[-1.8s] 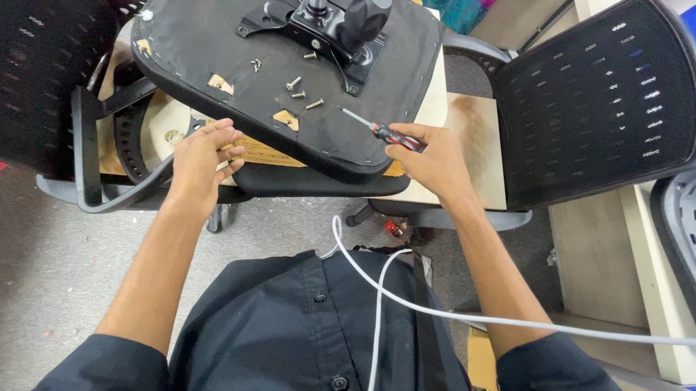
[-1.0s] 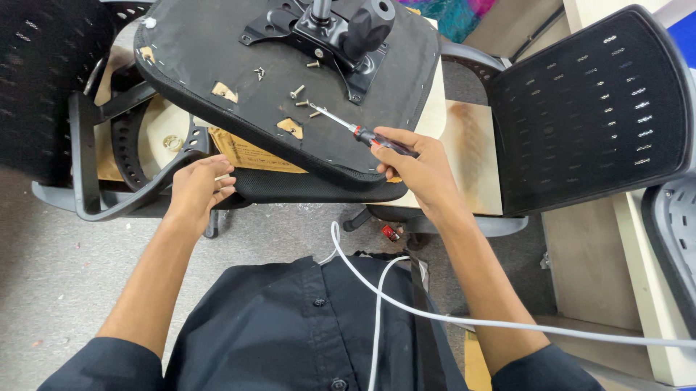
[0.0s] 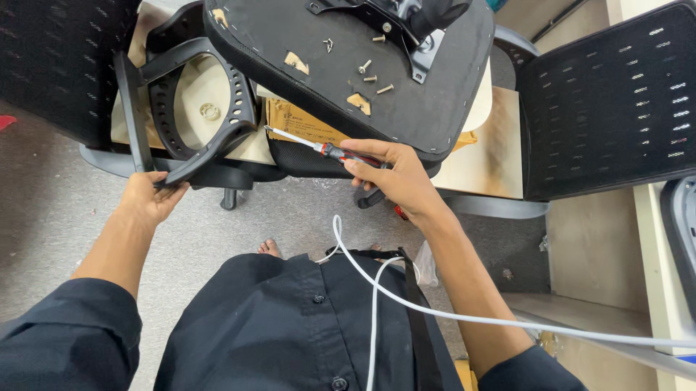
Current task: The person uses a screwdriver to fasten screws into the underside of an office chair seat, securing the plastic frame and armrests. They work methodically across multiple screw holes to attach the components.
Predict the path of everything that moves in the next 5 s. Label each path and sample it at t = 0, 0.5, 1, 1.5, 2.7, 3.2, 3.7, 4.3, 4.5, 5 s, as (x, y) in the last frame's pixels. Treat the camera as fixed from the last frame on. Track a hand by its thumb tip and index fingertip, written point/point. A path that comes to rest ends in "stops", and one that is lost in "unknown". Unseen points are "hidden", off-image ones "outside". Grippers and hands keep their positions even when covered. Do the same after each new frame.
red and black screwdriver: (329, 150) (327, 146) (326, 135) (359, 115) (434, 77) (424, 69) (422, 65) (434, 118) (403, 135) (398, 129)
black plastic loop armrest: (215, 60) (199, 88) (169, 84) (278, 37) (348, 12) outside outside outside stops
left hand: (160, 172)/(170, 173) (173, 230)/(176, 222) (178, 277)/(170, 256) (235, 201)/(227, 182) (358, 155)/(366, 166) (352, 150)/(353, 160) (355, 144)/(357, 162) (355, 137)/(356, 163) (350, 137)/(351, 163) (345, 140)/(345, 164)
right hand: (349, 166)/(342, 145) (346, 162)/(338, 142) (348, 147)/(336, 130) (350, 121)/(352, 141) (412, 117)/(415, 103) (398, 107)/(416, 93) (391, 95)/(420, 85) (419, 140)/(431, 134) (404, 165)/(412, 147) (402, 151)/(410, 139)

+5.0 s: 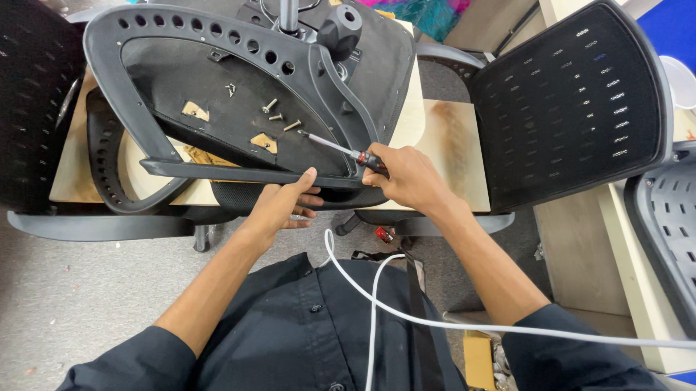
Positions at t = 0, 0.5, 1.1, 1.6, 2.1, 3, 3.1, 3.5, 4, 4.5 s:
red and black screwdriver: (360, 156) (434, 158) (424, 174) (389, 145) (374, 155) (386, 153) (394, 164) (399, 172) (395, 175) (394, 178)
left hand: (311, 173)/(316, 194) (312, 167)/(317, 190) (311, 164)/(316, 186) (311, 166)/(308, 202) (340, 189)/(332, 176) (336, 193)/(335, 177) stops
right hand: (367, 177)/(373, 165) (403, 188)/(427, 186) (400, 200)/(413, 197) (372, 170)/(382, 163) (357, 183)/(373, 172) (391, 174)/(388, 152) (398, 179)/(395, 150) (404, 181)/(400, 164) (399, 184)/(394, 167) (400, 185)/(391, 169)

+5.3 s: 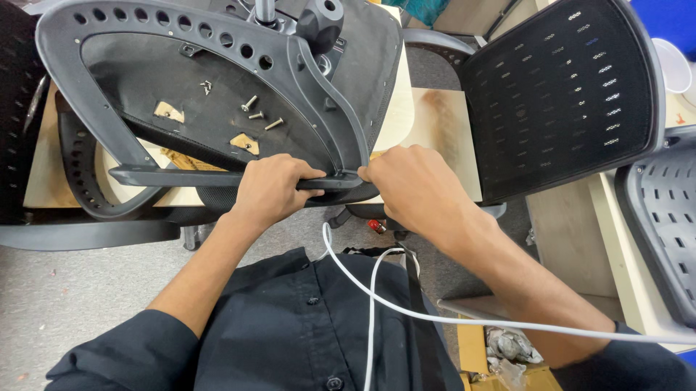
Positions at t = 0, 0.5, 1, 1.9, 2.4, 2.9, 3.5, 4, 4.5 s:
red and black screwdriver: (359, 172) (378, 173) (372, 175) (373, 174) (376, 172) (385, 163) (389, 165) (380, 171) (379, 171)
right hand: (379, 181)/(369, 174) (387, 175)/(380, 163) (379, 183)/(363, 166) (372, 188)/(361, 168) (381, 187)/(373, 166) (363, 167)/(373, 165) (363, 172)/(376, 167) (369, 189)/(366, 161) (378, 184)/(374, 160)

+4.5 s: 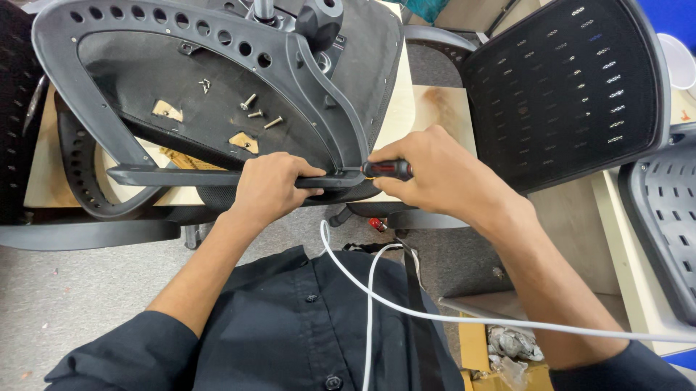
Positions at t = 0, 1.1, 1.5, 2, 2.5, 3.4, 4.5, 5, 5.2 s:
right hand: (378, 181)/(374, 157) (377, 166)/(380, 152) (381, 185)/(375, 153) (387, 176)/(376, 158) (376, 163)/(375, 149) (377, 165)/(376, 149) (387, 174)/(374, 150) (376, 158)/(380, 145) (385, 171)/(383, 142)

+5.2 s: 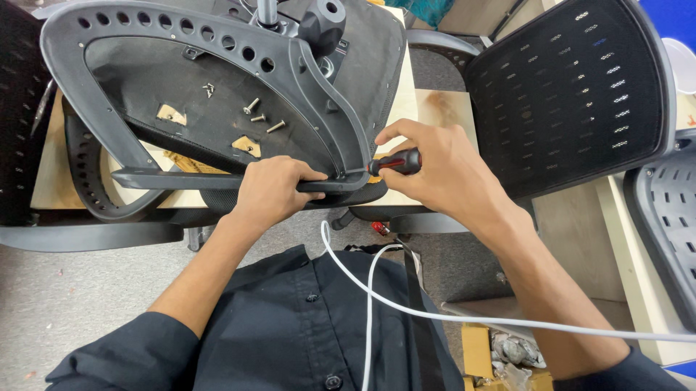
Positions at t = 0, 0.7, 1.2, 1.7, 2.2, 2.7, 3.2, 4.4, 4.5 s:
red and black screwdriver: (385, 164) (386, 168) (390, 166) (393, 167) (393, 166) (395, 163) (394, 159) (320, 142) (321, 141)
small metal screw: hidden hidden hidden (344, 173) (344, 175) (338, 164) (327, 161) hidden hidden
left hand: (320, 196)/(324, 178) (322, 196)/(324, 177) (341, 193)/(320, 175) (327, 166)/(330, 157) (325, 166)/(331, 159) (326, 163)/(327, 154) (328, 164)/(329, 157) (261, 122)/(257, 142) (230, 105)/(229, 119)
right hand: (387, 175)/(385, 146) (384, 165)/(387, 143) (375, 176)/(386, 144) (396, 179)/(396, 146) (390, 170)/(397, 144) (398, 165)/(409, 137) (401, 158)/(410, 133) (322, 152)/(327, 135) (323, 153)/(328, 136)

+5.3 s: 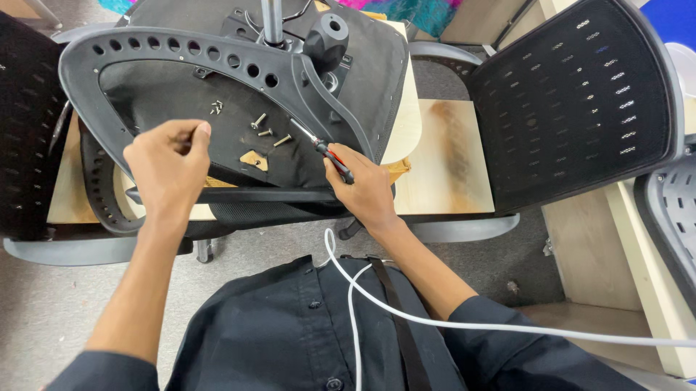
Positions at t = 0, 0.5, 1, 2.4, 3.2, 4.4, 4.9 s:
red and black screwdriver: (325, 150) (321, 150) (339, 155) (375, 177) (372, 174) (348, 176) (368, 170)
black plastic loop armrest: (223, 56) (222, 59) (232, 64) (250, 59) (249, 60) (264, 72) (265, 72)
left hand: (206, 131)/(205, 131) (216, 178)/(233, 187) (212, 189)/(224, 188) (223, 185)/(233, 186) (240, 195)/(235, 187) (254, 207)/(235, 188) (253, 208)/(236, 188)
right hand: (326, 161)/(331, 144) (325, 162)/(330, 144) (350, 172)/(357, 153) (370, 170)/(377, 164) (366, 179)/(373, 168) (387, 187)/(354, 188) (364, 169)/(368, 166)

